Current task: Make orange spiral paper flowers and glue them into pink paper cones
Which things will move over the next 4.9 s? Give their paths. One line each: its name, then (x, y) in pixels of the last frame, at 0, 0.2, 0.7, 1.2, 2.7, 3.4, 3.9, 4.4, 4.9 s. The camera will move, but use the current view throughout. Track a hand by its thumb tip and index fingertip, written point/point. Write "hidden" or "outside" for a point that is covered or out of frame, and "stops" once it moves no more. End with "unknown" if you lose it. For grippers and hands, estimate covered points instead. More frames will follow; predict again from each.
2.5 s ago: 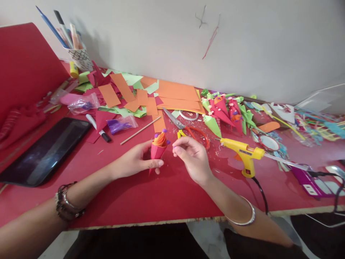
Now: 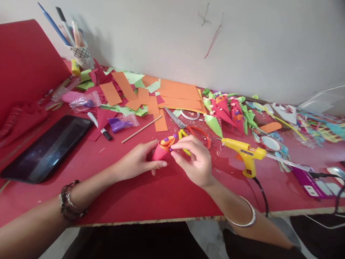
pink paper cone with orange spiral flower and purple beads: (163, 149) (163, 149) (159, 146) (162, 152) (165, 155) (160, 148) (165, 152) (171, 150) (175, 145)
left hand: (168, 164)/(167, 152) (168, 164)/(168, 152) (166, 160)/(166, 155) (168, 164)/(163, 159) (160, 151)/(158, 145) (163, 157)/(161, 151) (169, 170)/(169, 163) (170, 172)/(171, 170) (170, 173)/(167, 175)
right hand: (174, 152)/(171, 149) (174, 152)/(171, 150) (169, 158)/(169, 137) (175, 154)/(172, 149) (173, 154)/(165, 145) (174, 159)/(166, 139) (162, 165)/(161, 151) (167, 162)/(162, 152) (168, 159)/(165, 152)

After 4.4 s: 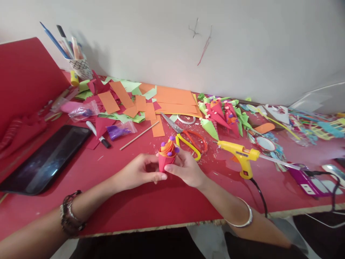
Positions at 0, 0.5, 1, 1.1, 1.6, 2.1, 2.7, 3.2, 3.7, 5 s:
pink paper cone with orange spiral flower and purple beads: (167, 156) (170, 151) (171, 142) (171, 141) (194, 115) (214, 104) (231, 99) (224, 105) stops
left hand: (168, 177)/(169, 175) (168, 178)/(165, 180) (165, 170)/(158, 179) (165, 168)/(158, 179) (157, 163)/(152, 174) (158, 166)/(152, 177) (158, 167)/(152, 179) (158, 169)/(152, 180) (158, 169)/(152, 182) (153, 174)/(147, 184)
right hand: (164, 167)/(160, 157) (165, 165)/(162, 157) (162, 160)/(155, 158) (161, 156)/(156, 156) (190, 131)/(187, 129) (215, 115)/(209, 110) (227, 113)/(228, 113) unknown

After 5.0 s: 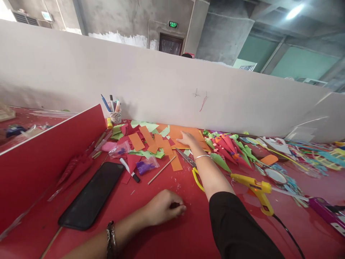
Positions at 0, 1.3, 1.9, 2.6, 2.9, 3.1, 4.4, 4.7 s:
large orange paper sheet: (185, 135) (183, 135) (181, 136) (167, 156) (174, 184) (174, 189) (188, 212) (187, 212)
left hand: (183, 207)/(178, 218) (184, 210)/(179, 218) (185, 209)/(181, 219) (161, 158)/(161, 157) (170, 177)/(169, 181) (172, 187)/(166, 188) (180, 210)/(179, 186) (180, 209)/(179, 186)
right hand: (180, 138)/(181, 135) (175, 138)/(189, 132) (186, 137)/(188, 135) (188, 156)/(179, 147) (195, 170)/(185, 141) (191, 175)/(179, 156) (198, 191)/(198, 176) (202, 198)/(204, 180)

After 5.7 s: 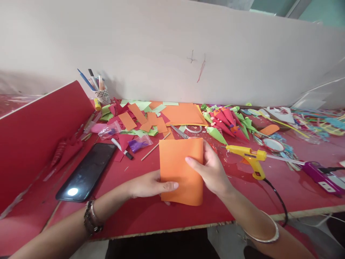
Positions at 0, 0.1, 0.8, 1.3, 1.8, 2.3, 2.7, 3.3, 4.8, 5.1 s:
large orange paper sheet: (181, 171) (181, 172) (187, 164) (187, 166) (186, 167) (173, 206) (173, 187) (177, 182) (175, 177) (176, 176)
left hand: (179, 185)/(186, 182) (180, 183)/(186, 186) (182, 183)/(180, 191) (182, 182)/(178, 192) (180, 181)/(167, 196) (166, 202)/(153, 201) (163, 171)/(156, 178) (170, 181)/(175, 171) (164, 203)/(176, 176) (161, 204)/(174, 176)
right hand: (188, 158)/(191, 142) (187, 158)/(189, 145) (192, 158)/(190, 155) (195, 153)/(191, 152) (203, 145)/(201, 135) (169, 175)/(168, 174) (170, 164)/(174, 164) (169, 158)/(175, 161) (190, 203)/(181, 195) (208, 193)/(199, 187)

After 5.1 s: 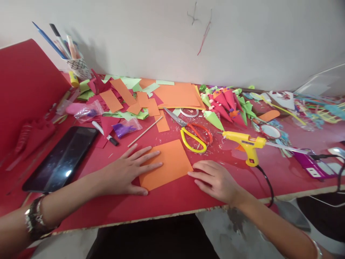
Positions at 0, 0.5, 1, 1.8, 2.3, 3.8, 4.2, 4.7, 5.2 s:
large orange paper sheet: (165, 164) (165, 165) (162, 168) (157, 167) (160, 177) (161, 163) (161, 163) (161, 161) (161, 164)
left hand: (147, 193)/(163, 164) (159, 170)/(159, 142) (161, 154)/(156, 159) (153, 147)/(152, 155) (129, 220)/(153, 176) (140, 170)/(134, 183) (139, 171)/(133, 183) (142, 182)/(171, 182) (121, 204)/(146, 191)
right hand: (197, 181)/(189, 175) (183, 171)/(180, 154) (187, 151)/(185, 152) (189, 157)/(185, 157) (188, 181)/(181, 180) (181, 164)/(189, 174) (183, 163)/(188, 173) (183, 163)/(187, 171) (182, 163)/(187, 171)

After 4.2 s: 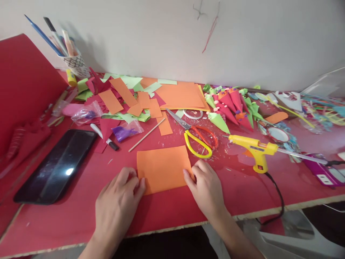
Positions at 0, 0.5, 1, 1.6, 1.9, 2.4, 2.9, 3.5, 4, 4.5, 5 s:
large orange paper sheet: (164, 170) (164, 167) (164, 170) (165, 170) (165, 171) (164, 170) (162, 158) (177, 170) (167, 186) (156, 157) (172, 147)
left hand: (141, 178)/(135, 191) (144, 191)/(175, 191) (122, 215)/(148, 200) (117, 205)/(145, 199) (114, 199)/(147, 201) (137, 199)/(145, 192) (166, 171)/(165, 171) (125, 142)/(123, 147) (166, 165)/(151, 171) unknown
right hand: (188, 170)/(192, 181) (187, 169)/(191, 178) (187, 169)/(192, 177) (160, 223)/(155, 194) (185, 206)/(179, 189) (197, 193)/(193, 171) (183, 171)/(184, 175) (208, 154)/(207, 161) (186, 157)/(182, 163) (210, 146)/(200, 147) (189, 162)/(184, 165)

